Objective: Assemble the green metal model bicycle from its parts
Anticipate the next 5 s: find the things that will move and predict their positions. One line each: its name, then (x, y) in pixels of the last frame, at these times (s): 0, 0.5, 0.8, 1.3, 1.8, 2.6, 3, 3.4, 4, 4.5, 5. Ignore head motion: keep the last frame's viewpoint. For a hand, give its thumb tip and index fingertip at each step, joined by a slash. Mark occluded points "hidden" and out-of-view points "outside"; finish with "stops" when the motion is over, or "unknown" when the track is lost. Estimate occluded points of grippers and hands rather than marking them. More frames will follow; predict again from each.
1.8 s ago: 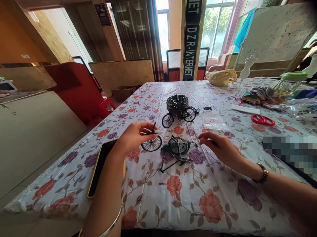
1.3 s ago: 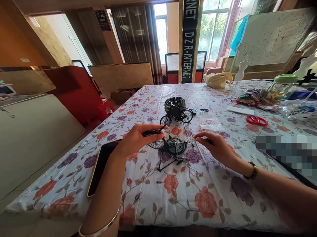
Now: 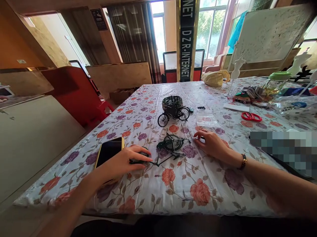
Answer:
model bicycle front wheel with fork: (141, 157) (140, 156) (142, 155) (142, 154) (141, 154) (151, 154) (162, 153) (171, 151) (179, 151) stops
green model bicycle frame with rear wheel: (169, 146) (169, 146) (169, 146) (169, 146) (167, 142) (186, 141) (192, 139) (200, 131) (206, 133) (209, 132) (212, 129)
small model bicycle handlebar: (179, 156) (179, 156) (179, 156) (179, 156) (179, 156) (179, 156) (179, 156) (179, 156) (179, 156) (179, 156) (200, 147)
left hand: (146, 167)/(154, 161) (141, 167)/(147, 143) (140, 166)/(150, 143) (139, 166)/(150, 142) (141, 160)/(151, 147) (144, 142)/(160, 147) (153, 140)/(170, 147) (162, 137)/(178, 145) (181, 142)/(179, 139) (201, 155)/(204, 146) (200, 149)/(201, 148)
right hand: (196, 140)/(195, 138) (191, 143)/(188, 140) (189, 145)/(187, 143) (179, 161)/(174, 151) (172, 154)/(171, 153) (190, 130)/(185, 132) (193, 126)/(192, 131) (202, 117)/(204, 122) (206, 120)/(212, 124) (208, 118)/(211, 123) (210, 116)/(209, 120)

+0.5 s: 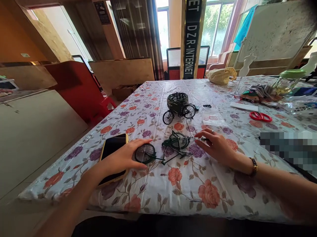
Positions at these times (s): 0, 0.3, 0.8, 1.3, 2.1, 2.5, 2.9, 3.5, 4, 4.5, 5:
model bicycle front wheel with fork: (146, 153) (147, 152) (148, 151) (147, 152) (158, 152) (168, 151) (178, 149) (186, 149) stops
green model bicycle frame with rear wheel: (175, 144) (175, 144) (175, 144) (173, 140) (193, 139) (200, 138) (208, 130) (214, 132) (217, 130) (220, 128) (220, 130)
small model bicycle handlebar: (185, 155) (185, 155) (185, 155) (185, 155) (185, 155) (185, 155) (185, 155) (185, 155) (185, 155) (209, 146) (181, 128)
left hand: (147, 165)/(153, 140) (146, 163)/(156, 140) (145, 163)/(156, 140) (147, 158)/(157, 144) (150, 139)/(166, 145) (159, 138)/(176, 145) (169, 135)/(185, 143) (189, 141)/(186, 137) (210, 154)/(212, 145) (209, 148)/(210, 147) (180, 127)/(176, 129)
right hand: (198, 141)/(196, 139) (197, 143)/(194, 141) (187, 160)/(181, 150) (179, 152)/(178, 151) (200, 128)/(193, 130) (202, 124)/(200, 129) (211, 115)/(214, 120) (216, 118)/(222, 123) (218, 116)/(220, 122) stops

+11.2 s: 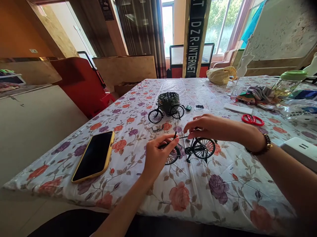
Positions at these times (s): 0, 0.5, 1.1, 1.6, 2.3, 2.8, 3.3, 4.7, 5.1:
model bicycle front wheel with fork: (170, 154) (163, 154) stops
green model bicycle frame with rear wheel: (197, 147) (189, 145) (184, 147) (181, 153) (180, 152) (179, 153) (179, 152) (182, 151) (182, 151)
left hand: (178, 141)/(177, 137) (172, 146)/(172, 143) (170, 147)/(170, 142) (171, 148)/(171, 143) stops
right hand: (190, 135)/(187, 134) (198, 137)/(194, 139) (189, 135)/(188, 134) (175, 137)/(174, 139) (174, 143)/(173, 146) (178, 148)/(170, 148) (176, 146)/(169, 142) (167, 138)/(164, 138) (167, 137)/(171, 139)

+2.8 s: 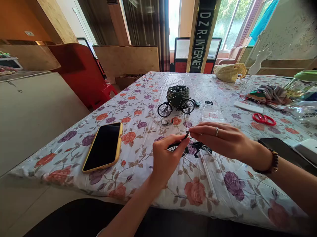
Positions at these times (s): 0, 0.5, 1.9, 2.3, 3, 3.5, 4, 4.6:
left hand: (189, 141)/(189, 139) (189, 141)/(189, 138) (190, 141)/(190, 138) (190, 141)/(190, 138) (190, 141)/(189, 138) (191, 143)/(190, 142) (192, 150)/(190, 143) (191, 156)/(189, 145)
right hand: (201, 142)/(193, 141) (198, 139)/(191, 135) (188, 130)/(184, 131) (187, 129)/(189, 132) (190, 131)/(189, 132) (197, 137)/(190, 136) (200, 140)/(191, 142) (197, 140)/(196, 143)

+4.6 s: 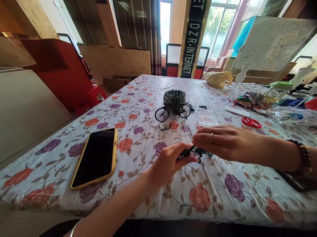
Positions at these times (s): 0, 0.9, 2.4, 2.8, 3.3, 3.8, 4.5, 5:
green model bicycle frame with rear wheel: (201, 152) (199, 154) (203, 154) (200, 155) (201, 155) (198, 156) (194, 153) (191, 142)
left hand: (195, 161)/(193, 150) (193, 157)/(193, 152) (193, 157)/(195, 154) (195, 156)/(195, 152) (196, 156)/(196, 150) (194, 156)/(195, 152) (189, 156)/(191, 151) (189, 157)/(191, 152)
right hand: (206, 147)/(202, 149) (202, 147)/(197, 147) (201, 148)/(195, 151) (204, 143)/(199, 151) (201, 144)/(204, 153) (200, 145)/(200, 152) (192, 147)/(199, 150) (188, 147)/(203, 158)

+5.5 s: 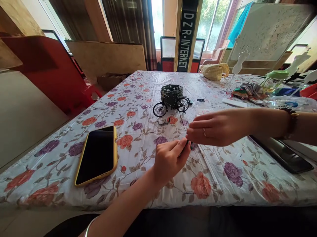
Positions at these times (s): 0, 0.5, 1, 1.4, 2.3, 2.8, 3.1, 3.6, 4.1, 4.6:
green model bicycle frame with rear wheel: (189, 135) (189, 137) (188, 139) (188, 140) hidden hidden hidden (196, 130) stops
small model bicycle handlebar: (163, 122) (163, 122) (163, 122) (163, 122) (163, 122) (163, 122) (163, 122) (163, 122) (160, 119) (189, 115)
left hand: (189, 147)/(189, 143) (190, 149)/(191, 146) (191, 147)/(188, 144) (191, 151)/(189, 145) (189, 148)/(187, 147) (189, 148)/(187, 150) (187, 147)/(185, 150) (189, 147)/(187, 141) (192, 149)/(188, 137) (190, 145)/(188, 144)
right hand: (201, 142)/(195, 142) (190, 141)/(194, 143) (192, 140)/(196, 142) (195, 138)/(196, 141) (190, 141)/(192, 142) (188, 142)/(191, 143) (187, 139)/(190, 141) (172, 118)/(173, 119) (162, 124)/(159, 121) (189, 116)/(179, 111)

